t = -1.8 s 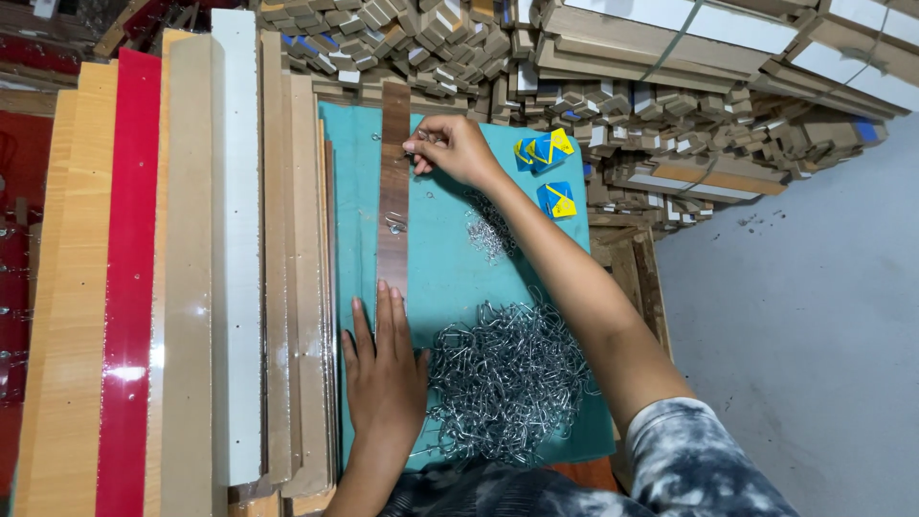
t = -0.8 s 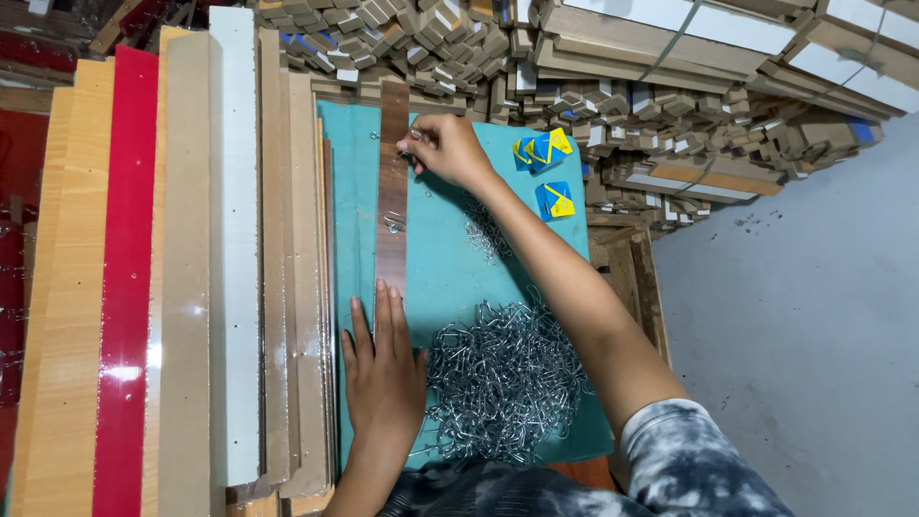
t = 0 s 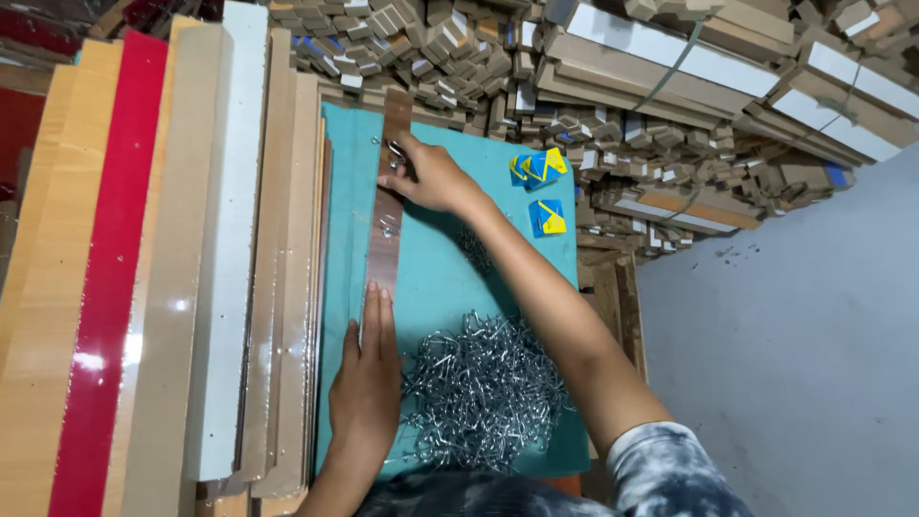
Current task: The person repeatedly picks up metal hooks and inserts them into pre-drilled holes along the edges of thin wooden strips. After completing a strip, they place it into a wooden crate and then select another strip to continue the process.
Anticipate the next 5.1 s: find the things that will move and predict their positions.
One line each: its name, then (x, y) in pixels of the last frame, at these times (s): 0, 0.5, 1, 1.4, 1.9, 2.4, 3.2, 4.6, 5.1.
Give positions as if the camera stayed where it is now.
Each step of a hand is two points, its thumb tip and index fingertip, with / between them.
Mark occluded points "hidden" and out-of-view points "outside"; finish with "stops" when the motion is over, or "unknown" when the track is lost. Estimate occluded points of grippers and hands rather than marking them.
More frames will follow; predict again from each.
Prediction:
dark brown wooden strip: (385, 233) (389, 247) (388, 269) (394, 268) (394, 268) (390, 261) (388, 258) (406, 234) (564, 233)
metal hook: (396, 158) (403, 184) (403, 184) (403, 184) (403, 184) (403, 184) (403, 184) (418, 181) (664, 200)
metal hook: hidden hidden (463, 316) (476, 311) (448, 332) (441, 157) (407, 129) (425, 114) (730, 133)
left hand: (383, 357)/(381, 295) (373, 375)/(384, 312) (423, 395)/(385, 334) (455, 357)/(432, 302) (436, 335)/(440, 365) (425, 354)/(399, 298) (412, 359)/(393, 301) (414, 366)/(405, 307) (428, 355)/(401, 316)
right hand: (380, 184)/(388, 146) (442, 346)/(430, 336) (464, 319)/(461, 316) (480, 317)/(469, 307) (454, 351)/(441, 325) (428, 165)/(428, 156) (403, 124)/(424, 128) (416, 90)/(429, 101) (743, 95)/(734, 107)

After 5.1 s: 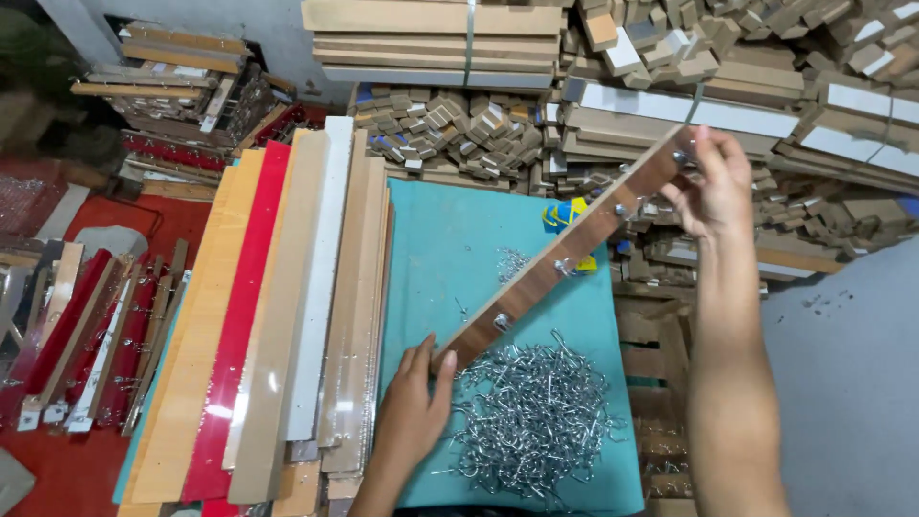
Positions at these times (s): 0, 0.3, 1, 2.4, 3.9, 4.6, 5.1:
dark brown wooden strip: (564, 254) (677, 322) (672, 391) (638, 404) (652, 399) (646, 404) (646, 404)
metal hook: (626, 211) (764, 300) (721, 385) (673, 401) (684, 401) hidden hidden
metal hook: (684, 158) (824, 272) (739, 385) (691, 400) (704, 401) hidden hidden
left hand: (451, 356)/(434, 332) (560, 376)/(545, 372) (680, 385)/(647, 388) (608, 406)/(588, 399) (621, 400)/(590, 387) (644, 375)/(626, 348) (735, 410)/(740, 375)
right hand: (701, 131)/(700, 141) (842, 248)/(821, 254) (719, 380)/(718, 399) (638, 425)/(633, 423) (639, 425)/(634, 423) (669, 433)/(670, 431) (661, 372)/(657, 351)

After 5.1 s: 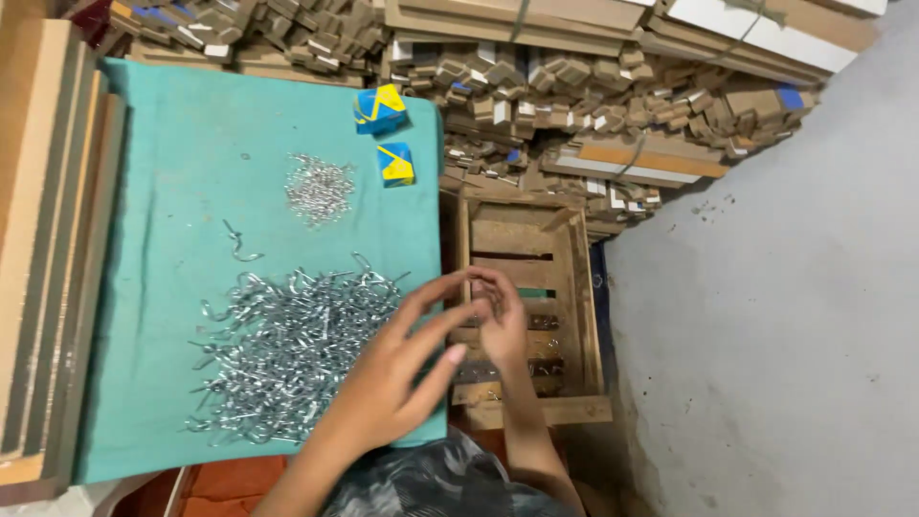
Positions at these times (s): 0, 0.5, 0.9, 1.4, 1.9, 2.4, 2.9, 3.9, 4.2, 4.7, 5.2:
white-faced wooden strip with tan back: hidden outside outside outside outside outside (7, 89) (111, 231) (113, 229) (109, 228) (105, 238)
small metal screw eye: hidden hidden hidden hidden hidden hidden hidden hidden hidden (294, 175) (176, 136)
left hand: (461, 349)/(482, 303) outside outside outside outside outside outside (131, 258)/(164, 201) (127, 258)/(161, 201) (125, 260)/(159, 200) (123, 265)/(158, 204)
right hand: (476, 295)/(471, 273) (117, 319)/(100, 313) outside outside outside (64, 115)/outside (65, 200)/(110, 172) (274, 189)/(270, 184) (281, 192)/(280, 179) (295, 175)/(301, 173) (181, 142)/(169, 127)

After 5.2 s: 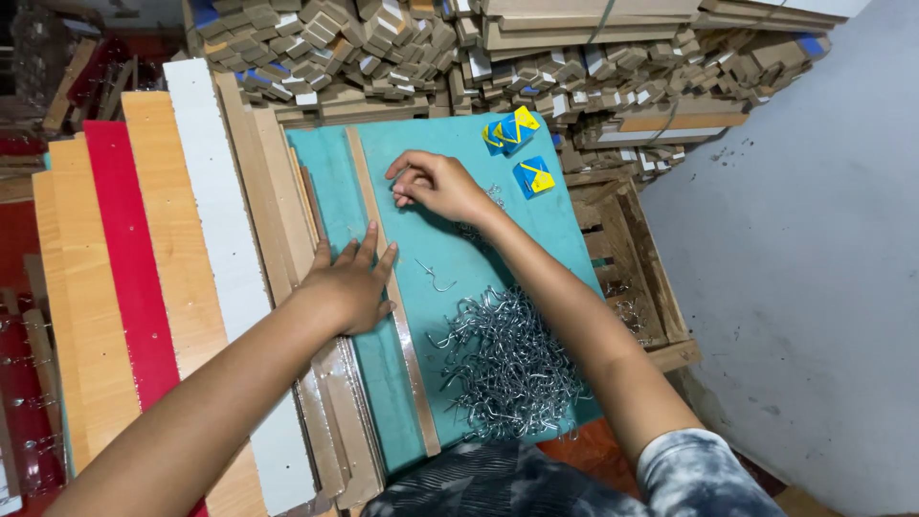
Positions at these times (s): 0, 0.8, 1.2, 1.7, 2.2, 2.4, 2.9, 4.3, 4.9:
small metal screw eye: (393, 184) (363, 175) stops
right hand: (398, 188)/(386, 177) (367, 176)/(364, 170) (368, 172)/(365, 169) (370, 174)/(366, 173) (362, 177)/(365, 178) (360, 181)/(364, 176) (355, 188)/(349, 178) (356, 182)/(364, 180) (357, 183)/(369, 179)

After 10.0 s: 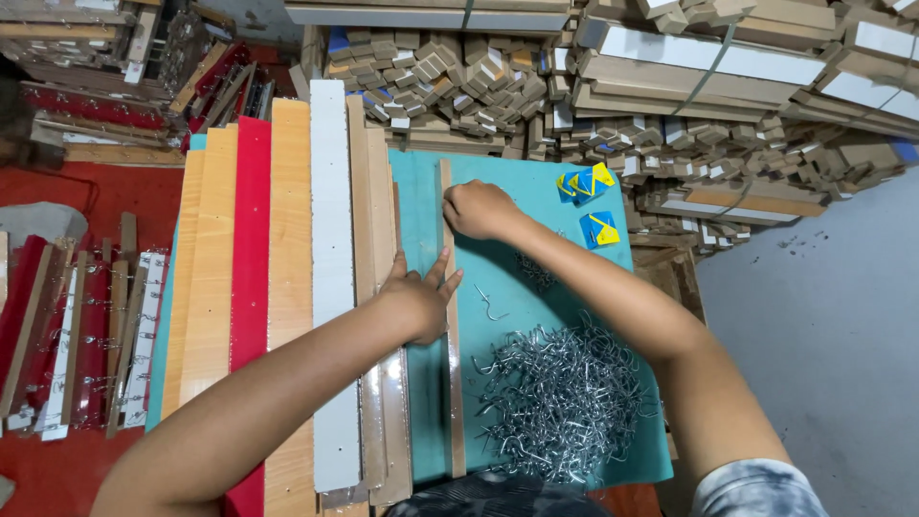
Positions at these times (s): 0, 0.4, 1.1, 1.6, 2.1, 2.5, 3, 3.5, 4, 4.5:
white-faced wooden strip with tan back: (452, 309) (453, 311) (453, 313) (445, 279) (442, 256) (439, 252) (443, 254) (445, 252) (445, 245) (444, 243)
small metal screw eye: (445, 201) (444, 200) (447, 201) (440, 161) (445, 149) (444, 152) (450, 157) (447, 154) stops
small metal screw eye: hidden hidden hidden hidden hidden hidden (512, 241) (506, 270) (448, 339) (446, 341)
left hand: (445, 325)/(454, 274) (446, 325)/(454, 275) (438, 322)/(446, 270) (439, 321)/(444, 267) (438, 325)/(442, 269) (434, 326)/(437, 289) (443, 411)/(435, 369) (447, 444)/(440, 392) (446, 440)/(444, 393) (449, 445)/(440, 401)
right hand: (444, 207)/(453, 217) (456, 209)/(452, 196) (457, 182)/(456, 183) (446, 163)/(454, 172) (480, 156)/(478, 161) (542, 248)/(540, 241) (516, 247)/(512, 240) (512, 273)/(507, 266) (448, 340)/(448, 333) (445, 346)/(453, 344)

